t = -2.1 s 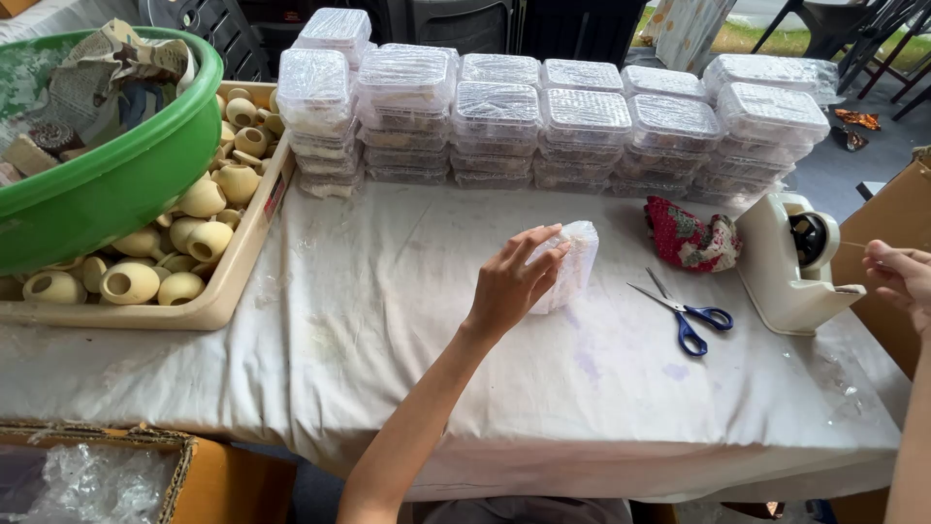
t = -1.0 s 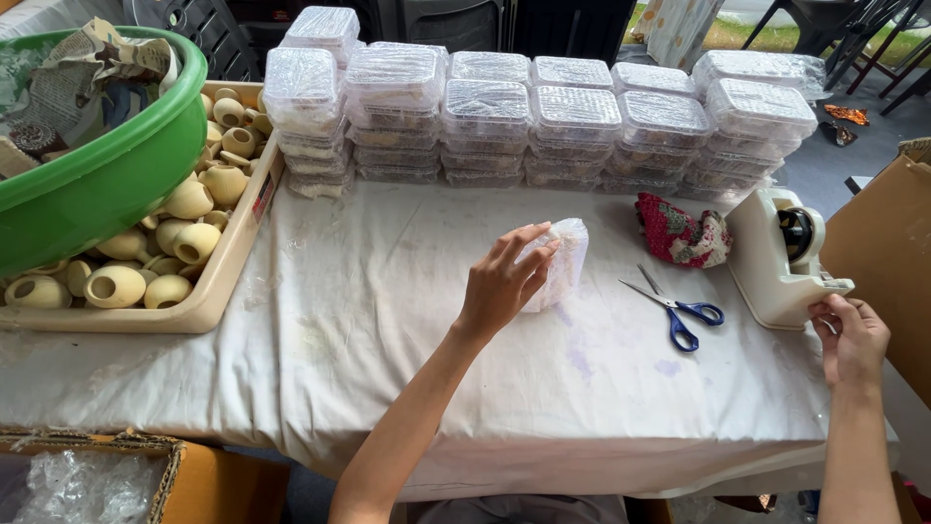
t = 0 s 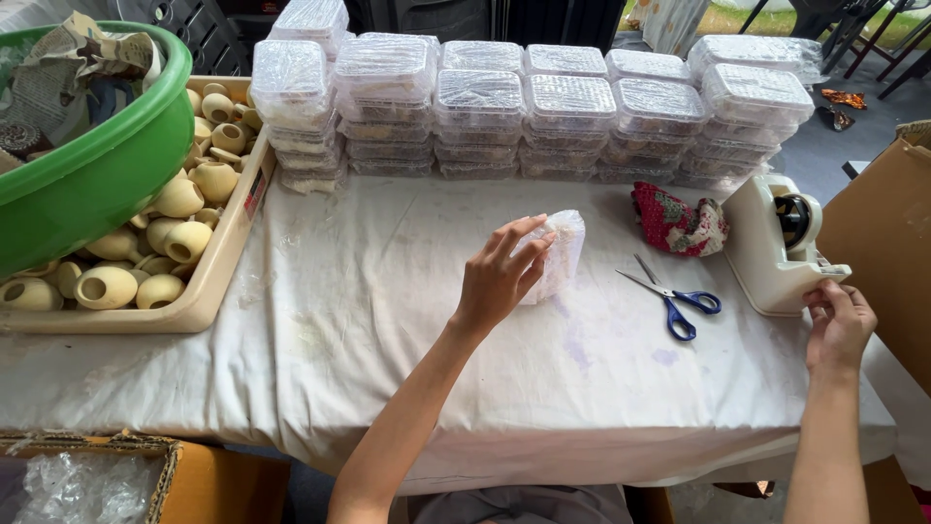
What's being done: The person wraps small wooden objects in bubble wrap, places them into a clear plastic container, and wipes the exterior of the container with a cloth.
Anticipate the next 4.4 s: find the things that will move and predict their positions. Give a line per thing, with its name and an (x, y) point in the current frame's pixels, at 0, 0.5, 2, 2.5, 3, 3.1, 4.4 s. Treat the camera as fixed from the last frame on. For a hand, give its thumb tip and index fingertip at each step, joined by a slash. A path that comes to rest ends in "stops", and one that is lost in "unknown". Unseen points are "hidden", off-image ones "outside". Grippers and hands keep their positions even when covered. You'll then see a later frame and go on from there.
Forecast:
bubble-wrapped plastic container: (554, 258) (554, 256) (549, 257) (552, 254) (544, 256) (541, 255) (497, 228)
strip of clear tape: (826, 282) (823, 291) (557, 225) (559, 225) (560, 224) (557, 224) hidden
right hand: (828, 285)/(826, 289) (829, 295)/(823, 297) (562, 235)/(559, 206) (560, 234)/(566, 210) (558, 232)/(568, 209) (554, 233)/(567, 211) (594, 219)/(560, 230)

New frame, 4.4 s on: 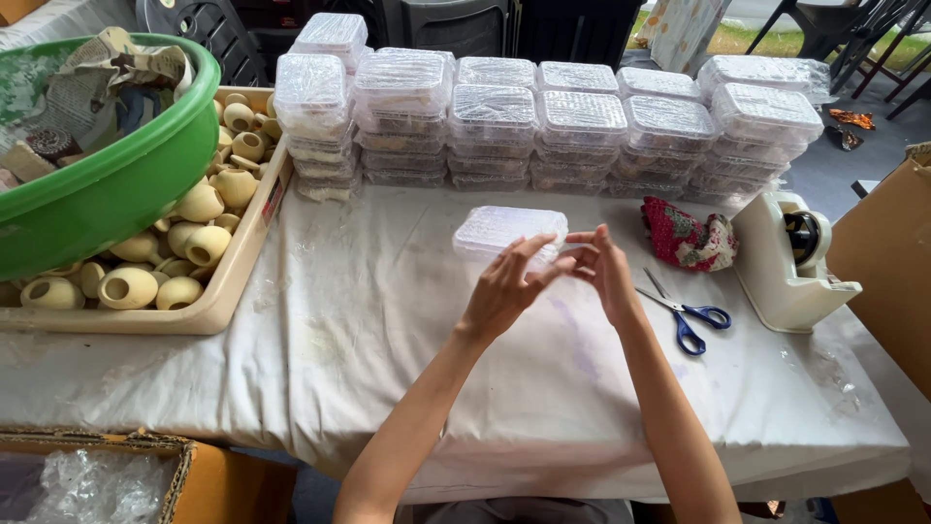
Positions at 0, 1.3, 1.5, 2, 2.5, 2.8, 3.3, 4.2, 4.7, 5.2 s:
bubble-wrapped plastic container: (508, 237) (555, 235) (550, 236) (546, 237) (531, 229) (536, 231) (551, 226) (653, 60) (633, 27) (637, 27)
left hand: (539, 266)/(569, 256) (515, 240)/(506, 220) (513, 240)/(500, 225) (507, 237)/(502, 231) (494, 231)/(494, 241) (493, 233)/(495, 242) (461, 226)/(476, 231) (563, 301)/(552, 271) (556, 285)/(548, 259) (557, 281)/(549, 254)
right hand: (604, 230)/(570, 241) (597, 236)/(591, 221) (591, 240)/(584, 224) (597, 237)/(592, 218) (528, 277)/(550, 236) (533, 270)/(531, 243) (547, 261)/(554, 234) (657, 114)/(665, 84) (639, 71)/(645, 43) (648, 70)/(656, 46)

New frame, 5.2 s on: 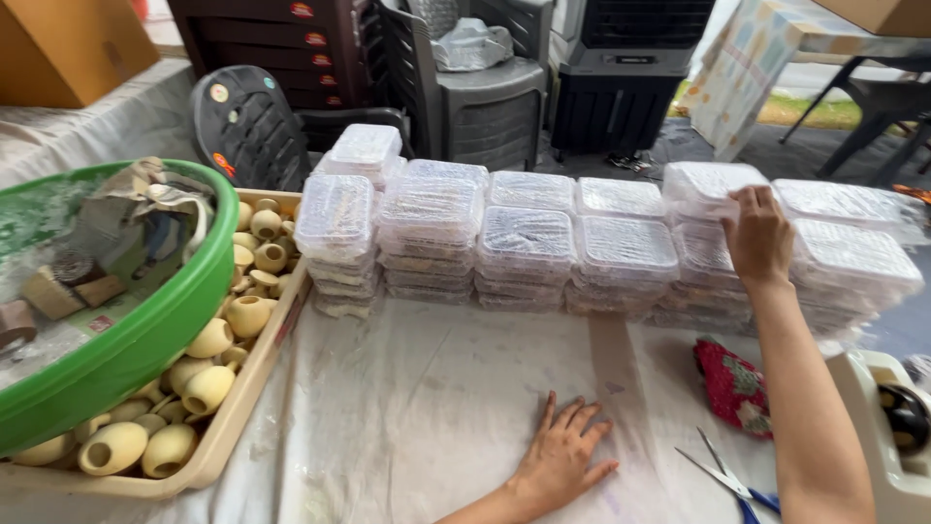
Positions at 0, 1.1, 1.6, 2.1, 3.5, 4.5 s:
bubble-wrapped plastic container: (714, 191) (754, 225) stops
green plastic basin with newspaper: (97, 298) (97, 298) (97, 298) (97, 298) (99, 303) (71, 326)
left hand: (615, 467)/(605, 425) (622, 485)/(614, 441) outside unknown
right hand: (723, 219)/(734, 197) (651, 303)/(656, 289) (582, 413)/(582, 389) (548, 423)/(577, 370) (545, 423)/(570, 370) (545, 424)/(570, 371)

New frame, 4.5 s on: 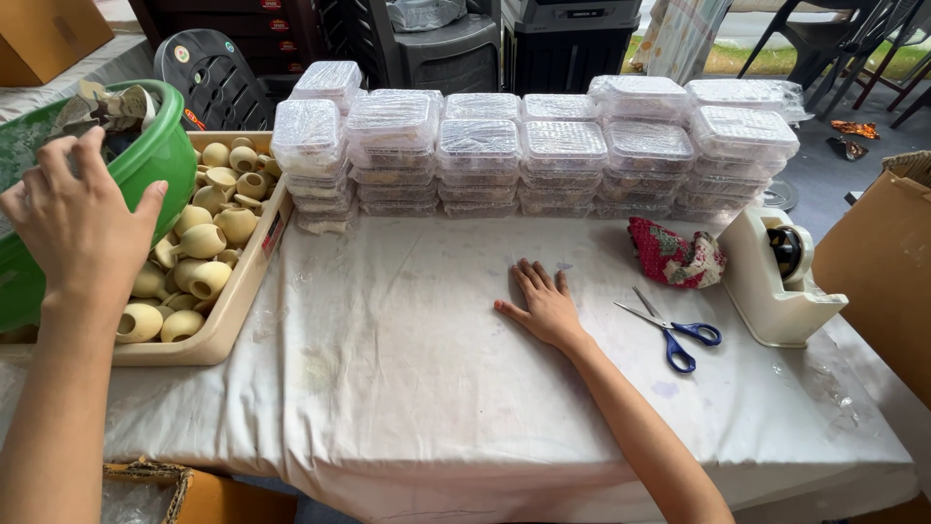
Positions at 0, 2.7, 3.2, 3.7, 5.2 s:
green plastic basin with newspaper: (68, 196) (92, 196) stops
clear hinged plastic container: hidden hidden hidden (59, 290) (540, 296)
right hand: (497, 307)/(517, 266) (501, 308)/(521, 268) (502, 307)/(522, 267) (511, 302)/(525, 268) (562, 270)/(564, 254)

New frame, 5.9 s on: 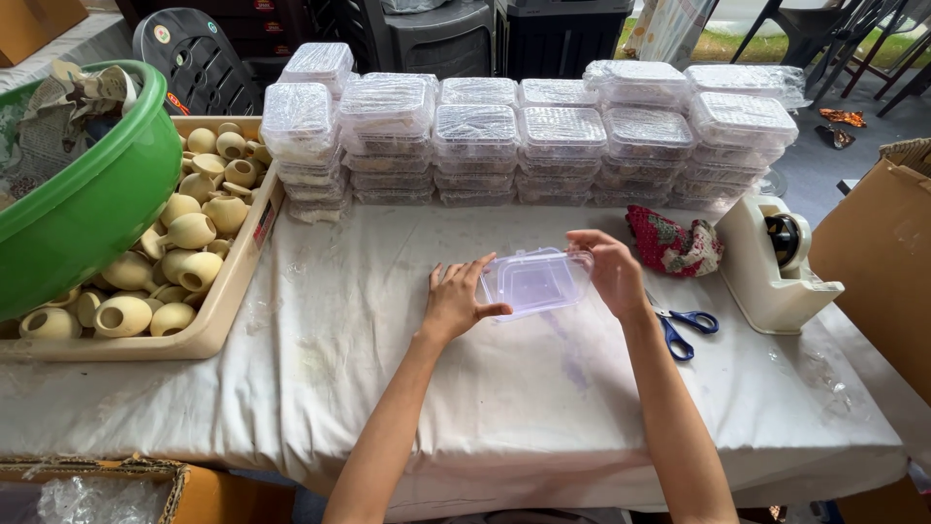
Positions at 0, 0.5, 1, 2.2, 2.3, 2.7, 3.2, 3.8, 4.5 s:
clear hinged plastic container: (532, 284) (527, 296) (508, 279) (492, 264) (494, 265) (520, 281) (543, 287) stops
red and grey knitted cloth: (673, 243) (673, 243) (673, 243) (673, 243) (673, 243) (650, 247) (596, 241) (517, 285) (514, 290)
left hand: (512, 318)/(490, 255) (492, 278)/(483, 281) (474, 286)/(494, 279) (513, 301)/(498, 275) (513, 307)/(497, 274) (503, 294)/(488, 271) (532, 312)/(498, 262) (532, 318)/(496, 250) (533, 324)/(495, 248)
right hand: (600, 246)/(577, 236) (584, 261)/(585, 253) (609, 268)/(581, 266) (588, 250)/(575, 237) (614, 245)/(625, 213) (658, 263)/(665, 246) (616, 242)/(612, 228) (523, 299)/(510, 274) (528, 294)/(507, 294)

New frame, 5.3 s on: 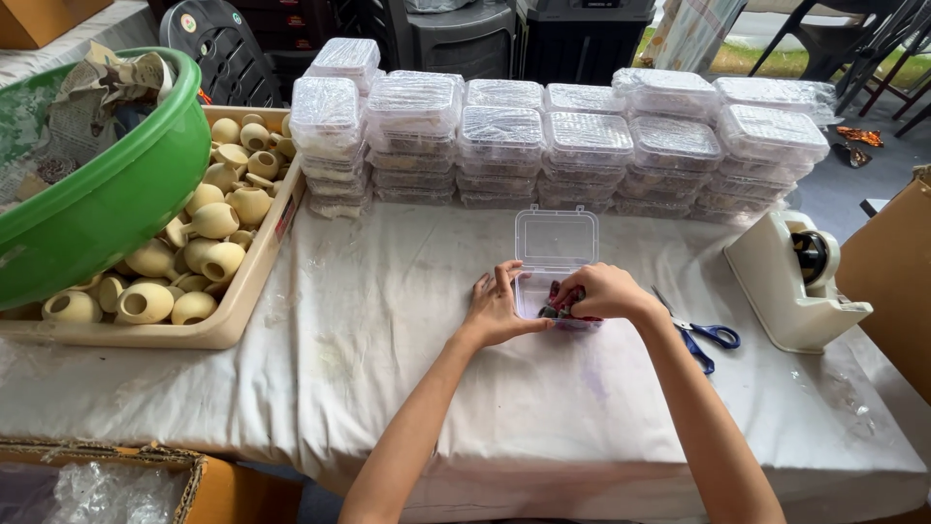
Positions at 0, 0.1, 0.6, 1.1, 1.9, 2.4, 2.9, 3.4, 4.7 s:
red and grey knitted cloth: (567, 303) (565, 303) (535, 297) (563, 305) (531, 296) (563, 301) (541, 299) (549, 263) (561, 296)
right hand: (577, 311)/(560, 301) (578, 313)/(553, 305) (550, 299)/(529, 291) (575, 301)/(572, 296) (548, 300)/(526, 284) (581, 294)/(571, 285) (544, 287)/(534, 279) (569, 254)/(558, 248) (577, 286)/(579, 284)

